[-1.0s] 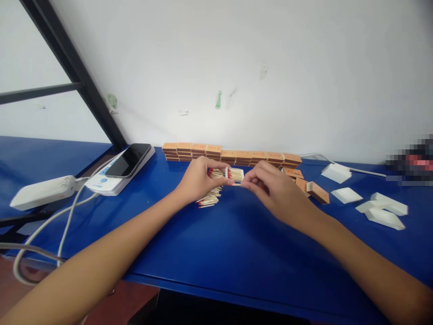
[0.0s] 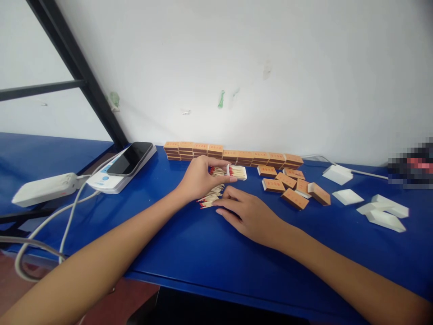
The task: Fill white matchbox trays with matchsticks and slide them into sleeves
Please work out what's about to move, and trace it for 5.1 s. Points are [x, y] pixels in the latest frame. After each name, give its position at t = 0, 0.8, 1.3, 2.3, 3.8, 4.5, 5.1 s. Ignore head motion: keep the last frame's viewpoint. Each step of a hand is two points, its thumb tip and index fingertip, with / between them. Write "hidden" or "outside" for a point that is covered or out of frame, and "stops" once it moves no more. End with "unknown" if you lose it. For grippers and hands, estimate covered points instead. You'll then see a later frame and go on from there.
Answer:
white matchbox tray: [237, 172] [237, 172] [242, 179] [240, 176] [244, 180] [238, 171] [238, 172]
red-tipped matchstick: hidden [212, 218] [243, 175] hidden hidden hidden hidden
red-tipped matchstick: hidden [211, 210] [211, 210] [211, 210] [243, 174] hidden hidden
left hand: [236, 179]/[233, 168] [237, 180]/[234, 169] [243, 189]/[239, 173] [241, 184]/[237, 172] [244, 188]/[240, 173] [237, 179]/[233, 167] [237, 179]/[234, 167]
right hand: [220, 209]/[213, 207] [221, 212]/[222, 216] [252, 174]/[252, 177] [246, 183]/[244, 184] [252, 175]/[251, 177] [219, 210]/[212, 206] [217, 211]/[211, 212]

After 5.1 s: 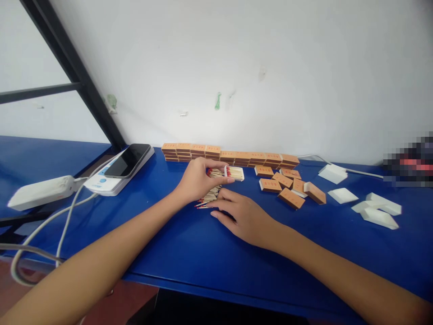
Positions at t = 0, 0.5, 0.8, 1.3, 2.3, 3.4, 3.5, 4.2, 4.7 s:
white matchbox tray: [235, 172] [235, 173] [235, 173] [234, 174] [240, 178] stops
orange matchbox sleeve: [271, 185] [271, 185] [271, 185] [271, 185] hidden [259, 179] [260, 178] [250, 180] [247, 176]
red-tipped matchstick: [204, 207] [204, 211] [206, 212] [206, 210] [241, 174] hidden hidden hidden hidden
left hand: [234, 180]/[232, 168] [235, 180]/[232, 169] [234, 180]/[232, 170] [234, 180]/[232, 170] [240, 187]/[236, 172] [241, 184]/[235, 170] [241, 183]/[234, 170] [243, 190]/[240, 174] [241, 192]/[237, 169]
right hand: [215, 212]/[209, 213] [214, 211]/[214, 213] [216, 209]/[216, 211] [216, 208]/[215, 209] [252, 173]/[252, 176] [260, 189]/[258, 178] [260, 187]/[258, 176] [252, 187]/[250, 176] [247, 182]/[246, 169]

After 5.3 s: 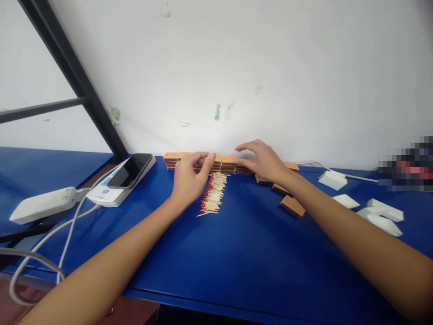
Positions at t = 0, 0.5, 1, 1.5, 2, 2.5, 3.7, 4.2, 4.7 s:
white matchbox tray: [336, 178] [336, 178] [314, 178] [285, 177] [229, 176] [230, 178] [230, 184] stops
red-tipped matchstick: hidden hidden hidden hidden hidden hidden [212, 212] [209, 213] [222, 193]
left hand: [215, 154]/[215, 159] [227, 166]/[225, 168] [227, 166]/[224, 169] [237, 189]/[236, 175] [229, 183]/[224, 183] [228, 183]/[225, 179] [225, 191]/[227, 180] [226, 191]/[226, 178] [225, 194]/[225, 182]
right hand: [237, 159]/[236, 152] [334, 173]/[340, 175] unknown

